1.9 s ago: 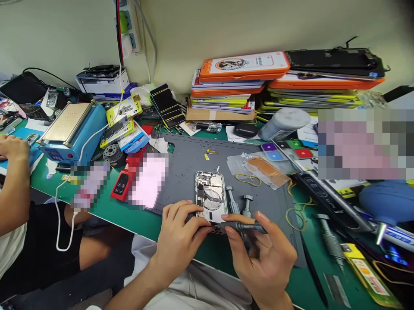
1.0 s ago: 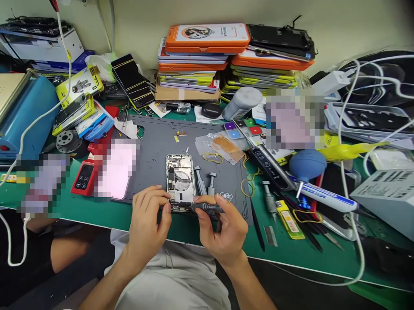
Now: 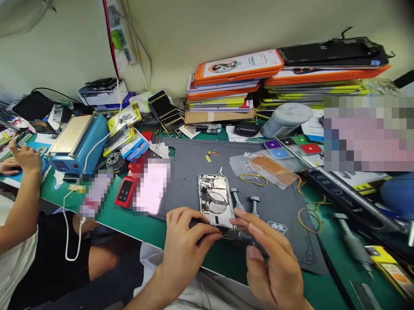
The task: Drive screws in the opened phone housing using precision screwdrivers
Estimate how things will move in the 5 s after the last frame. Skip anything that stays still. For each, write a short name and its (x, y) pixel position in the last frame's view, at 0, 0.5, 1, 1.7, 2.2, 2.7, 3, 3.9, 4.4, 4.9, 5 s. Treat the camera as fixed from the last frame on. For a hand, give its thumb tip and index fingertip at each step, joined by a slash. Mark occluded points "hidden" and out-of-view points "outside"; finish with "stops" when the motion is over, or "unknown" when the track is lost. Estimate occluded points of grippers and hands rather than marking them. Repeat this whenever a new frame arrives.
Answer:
gray precision screwdriver: (242, 236) (261, 236) (284, 238) (279, 242) (278, 237) (267, 233) (267, 237) stops
left hand: (216, 231)/(217, 232) (228, 230)/(225, 231) (226, 228)/(225, 228) (224, 229)/(230, 226) (222, 226)/(230, 225) (220, 224)/(229, 224) (220, 224)/(229, 224) (221, 225)/(230, 225) (224, 227)/(228, 228) (219, 224)/(229, 225) (220, 225)/(229, 226)
right hand: (243, 241)/(241, 227) (246, 234)/(257, 221) (260, 236)/(279, 224) (258, 239)/(277, 229) (255, 235)/(278, 223) (252, 231)/(283, 222) (247, 230)/(266, 219) (253, 238)/(275, 224) (256, 239)/(287, 227) (255, 239)/(276, 226) (254, 239)/(274, 224)

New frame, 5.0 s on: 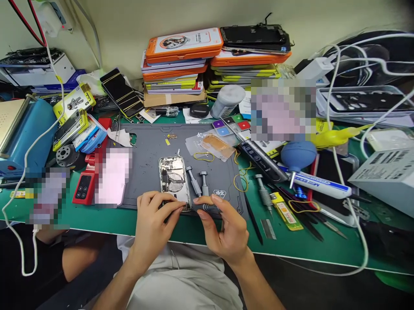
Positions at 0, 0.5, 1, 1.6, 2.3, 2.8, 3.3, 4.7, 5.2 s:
gray precision screwdriver: (207, 208) (197, 208) (201, 211) (213, 207) (207, 206) (221, 203) (242, 205) (240, 191) (209, 185)
left hand: (177, 204)/(184, 204) (176, 205)/(184, 203) (176, 205)/(183, 202) (179, 205)/(184, 202) (178, 205)/(183, 202) (179, 205)/(182, 204) (174, 202)/(179, 199) (163, 198)/(165, 191) (158, 198)/(162, 196)
right hand: (201, 211)/(209, 196) (201, 216)/(195, 210) (195, 216)/(202, 203) (205, 210)/(228, 197) (204, 210)/(217, 195) (209, 209)/(236, 197) (216, 206)/(247, 194) (228, 183)/(241, 163) (204, 174)/(207, 176)

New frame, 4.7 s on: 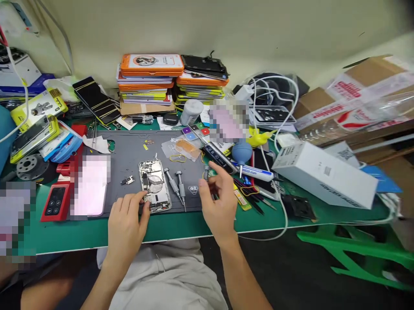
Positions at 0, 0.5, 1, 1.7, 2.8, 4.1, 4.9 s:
gray precision screwdriver: (208, 179) (186, 180) (162, 181) stops
gray precision screwdriver: (182, 189) (182, 189) (179, 180) (192, 178) (155, 188) (149, 192) (162, 184)
left hand: (147, 202)/(148, 194) (143, 203)/(146, 200) (140, 205)/(144, 208) (142, 205)/(144, 195) (137, 204)/(143, 195) (139, 201)/(144, 193) (143, 197)/(146, 196)
right hand: (200, 180)/(208, 163) (181, 175)/(183, 177) (179, 177)/(181, 181) (194, 177)/(201, 161) (154, 194)/(155, 178) (154, 197)/(149, 181) (157, 193)/(168, 173)

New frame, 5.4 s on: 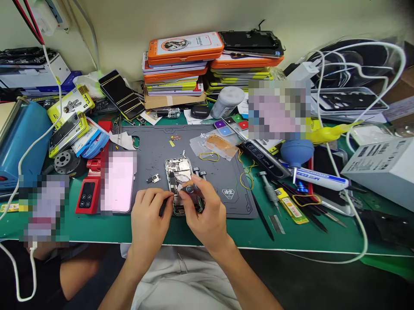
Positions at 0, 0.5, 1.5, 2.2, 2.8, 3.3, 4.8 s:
gray precision screwdriver: (190, 190) (190, 189) (198, 184) (199, 185) (214, 187) (203, 185) (214, 186)
opened phone housing: (180, 186) (181, 187) (180, 186) (180, 186) (182, 189) (184, 186) (190, 187)
tiny metal bracket: hidden hidden hidden hidden hidden (176, 194) (155, 189)
left hand: (168, 196)/(172, 195) (169, 197)/(172, 196) (171, 197)/(173, 195) (171, 195)/(172, 197) (173, 196)/(175, 197) (172, 194)/(173, 198) (148, 187)/(154, 189)
right hand: (182, 193)/(195, 176) (181, 196)/(198, 176) (192, 193)/(206, 173) (190, 193)/(204, 172) (202, 193)/(225, 173) (196, 193)/(214, 171) (203, 193)/(224, 170)

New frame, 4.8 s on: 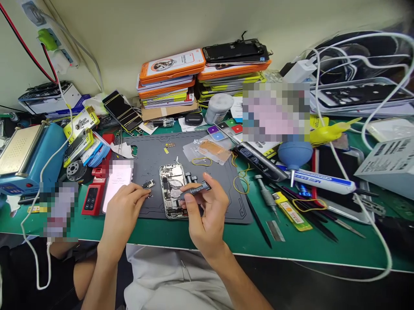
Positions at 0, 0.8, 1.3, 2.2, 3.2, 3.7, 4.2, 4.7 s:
gray precision screwdriver: (196, 190) (176, 203) (172, 208) (184, 201) (182, 199) (176, 210) (177, 208) (180, 203)
left hand: (144, 192)/(150, 193) (160, 209)/(165, 209) (160, 210)/(165, 211) (164, 211)/(166, 208) (160, 211)/(164, 215) stops
right hand: (188, 197)/(202, 176) (175, 207)/(175, 190) (168, 209)/(165, 196) (178, 207)/(183, 189) (179, 205)/(180, 187) (170, 204)/(168, 194) (176, 209)/(169, 195) (176, 207)/(178, 193)

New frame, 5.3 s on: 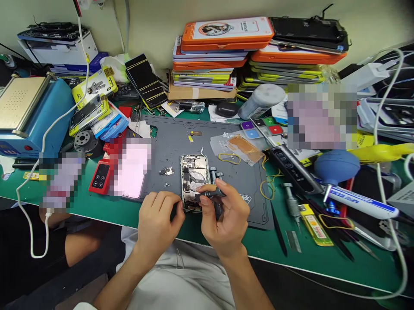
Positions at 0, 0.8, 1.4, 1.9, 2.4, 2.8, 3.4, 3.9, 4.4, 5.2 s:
gray precision screwdriver: (212, 195) (212, 197) (212, 196) (209, 205) (213, 197) (212, 197) (209, 198) (212, 193) (230, 192) (235, 193)
opened phone housing: (195, 183) (195, 183) (196, 184) (196, 183) (195, 183) (195, 183) (195, 184) (197, 185) (202, 184) (208, 184)
left hand: (176, 201)/(181, 205) (177, 200)/(181, 204) (177, 200)/(181, 204) (177, 200)/(181, 205) (177, 201)/(181, 205) (177, 201)/(182, 205) (177, 200)/(181, 205) (182, 200)/(185, 200) (183, 200)/(185, 203) (166, 194)/(166, 195)
right hand: (200, 198)/(218, 183) (200, 198)/(215, 186) (199, 198)/(216, 185) (195, 199)/(203, 191) (199, 198)/(217, 186) (199, 198)/(216, 186) (207, 204)/(210, 188) (203, 196)/(223, 178) (217, 196)/(241, 178) (221, 197)/(249, 178)

